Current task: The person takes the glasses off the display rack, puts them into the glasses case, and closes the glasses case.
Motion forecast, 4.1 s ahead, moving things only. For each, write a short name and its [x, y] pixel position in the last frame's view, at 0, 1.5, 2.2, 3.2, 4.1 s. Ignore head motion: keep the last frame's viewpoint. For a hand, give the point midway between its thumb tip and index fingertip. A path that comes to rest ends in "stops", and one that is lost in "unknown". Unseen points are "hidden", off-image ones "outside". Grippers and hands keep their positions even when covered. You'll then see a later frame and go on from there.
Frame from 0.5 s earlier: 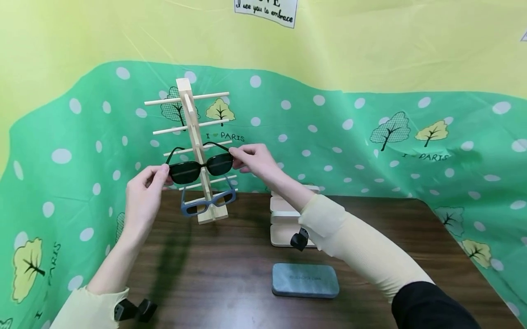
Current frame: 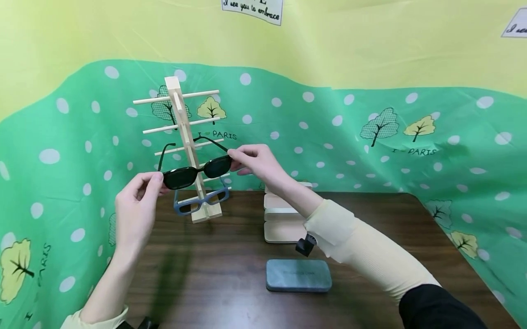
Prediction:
black sunglasses: [198, 170] [282, 220] [295, 231] [298, 234] [296, 236]
left hand: [170, 176] [258, 220] [272, 223] [277, 225] [275, 226]
right hand: [235, 157] [320, 214] [331, 228] stops

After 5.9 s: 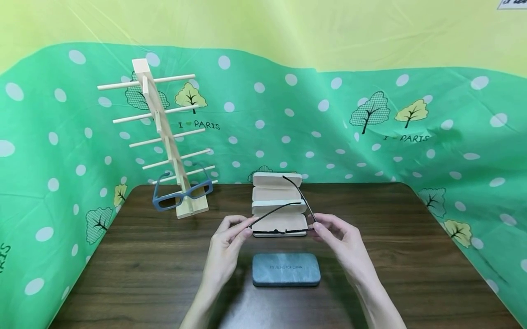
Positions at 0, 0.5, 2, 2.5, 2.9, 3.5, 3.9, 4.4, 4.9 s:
right hand: [321, 223] [319, 222] [318, 222] [316, 225] [316, 227] [314, 230] [314, 233] [316, 231] [319, 231]

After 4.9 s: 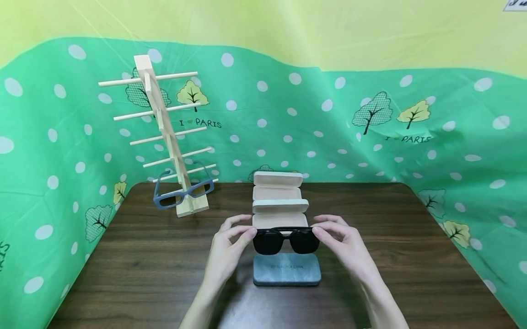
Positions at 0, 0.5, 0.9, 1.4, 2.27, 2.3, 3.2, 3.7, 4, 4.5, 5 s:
black sunglasses: [287, 239] [286, 234] [283, 226] stops
left hand: [265, 231] [265, 226] [265, 219] [264, 215] stops
right hand: [321, 231] [318, 225] [313, 218] [309, 215] [308, 216] [308, 216] [310, 217] stops

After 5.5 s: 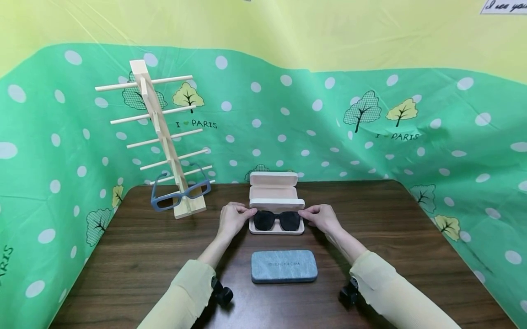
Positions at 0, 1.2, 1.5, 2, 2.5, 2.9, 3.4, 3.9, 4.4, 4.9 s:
left hand: [261, 213] [261, 213] [259, 208] [260, 198] [258, 196] [263, 204] [265, 208] [266, 211] stops
right hand: [308, 216] [309, 215] [310, 211] [311, 202] [306, 206] [305, 208] [304, 209] [304, 213] stops

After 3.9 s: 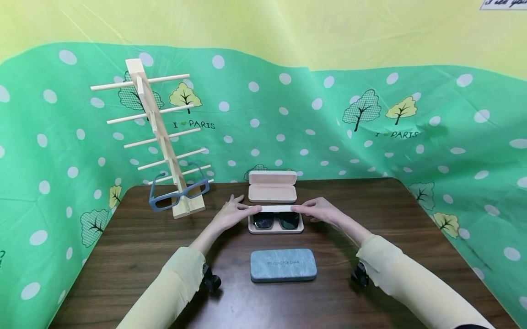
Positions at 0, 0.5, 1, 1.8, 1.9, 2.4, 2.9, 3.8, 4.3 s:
white glasses case: [276, 218] [276, 218] [275, 218] [276, 219] [276, 219] [277, 225] [278, 233] [266, 238] [266, 238]
left hand: [265, 210] [263, 211] [263, 213] [263, 217] [263, 218] [263, 225] unknown
right hand: [303, 211] [303, 213] [303, 215] [304, 218] [304, 219] [305, 225] [309, 233] [294, 203] [255, 183]

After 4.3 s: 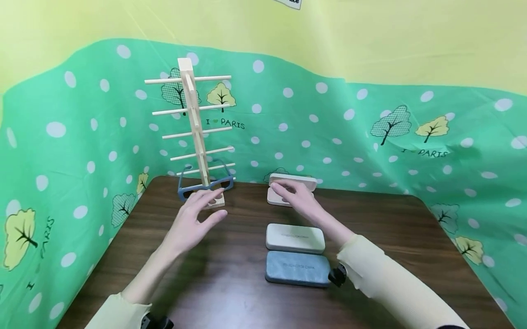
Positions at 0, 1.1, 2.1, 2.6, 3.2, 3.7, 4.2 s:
blue-framed glasses: [206, 187] [208, 190] [207, 193] [219, 211] [262, 227] [293, 235] [302, 235]
left hand: [232, 203] [179, 185] [187, 191] [198, 206] [241, 215] [272, 216] [287, 222]
right hand: [279, 185] [240, 178] [237, 180] [251, 193] [296, 213] [328, 226] [340, 228]

